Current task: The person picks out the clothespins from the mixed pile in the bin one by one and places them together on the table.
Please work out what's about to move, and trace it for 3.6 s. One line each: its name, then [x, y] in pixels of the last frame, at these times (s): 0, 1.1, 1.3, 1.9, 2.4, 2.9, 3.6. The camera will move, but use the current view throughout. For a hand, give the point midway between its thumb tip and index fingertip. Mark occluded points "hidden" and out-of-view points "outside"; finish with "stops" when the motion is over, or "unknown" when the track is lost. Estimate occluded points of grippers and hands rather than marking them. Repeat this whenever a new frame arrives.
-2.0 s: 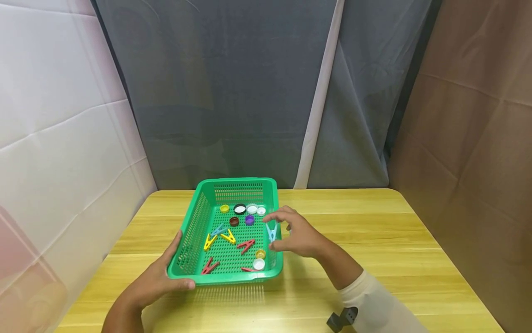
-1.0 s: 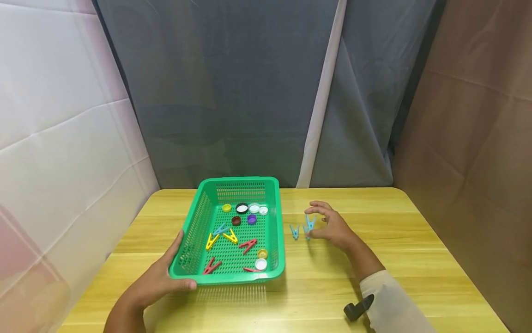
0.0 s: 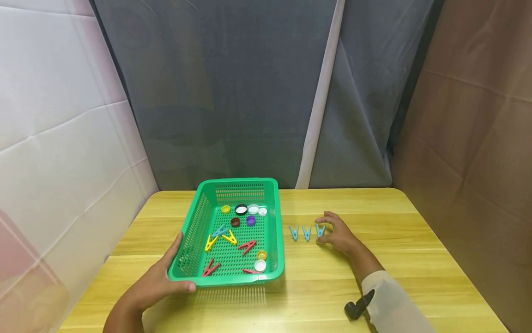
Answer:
right hand: [303, 231] [303, 234] [303, 233] [304, 230] [302, 221] [287, 198] [239, 192]

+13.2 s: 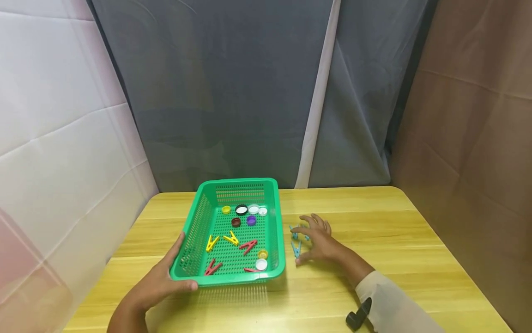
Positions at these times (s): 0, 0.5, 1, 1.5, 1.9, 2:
right hand: [282, 245] [281, 236] [278, 226] [269, 211] [252, 205] [250, 206]

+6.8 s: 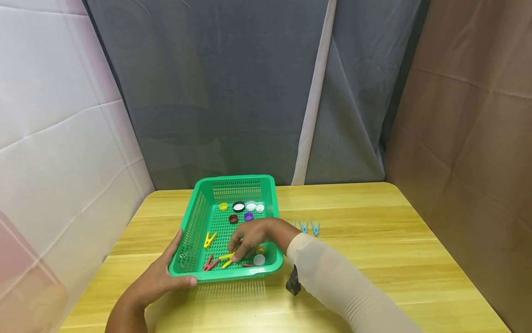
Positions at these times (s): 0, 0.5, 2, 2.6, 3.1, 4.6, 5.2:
yellow clothespin: [228, 260] [226, 259] [254, 222] [278, 221] [292, 222] [314, 241] [313, 242]
right hand: [220, 255] [219, 255] [246, 227] [264, 219] [276, 224] [297, 239] [303, 244]

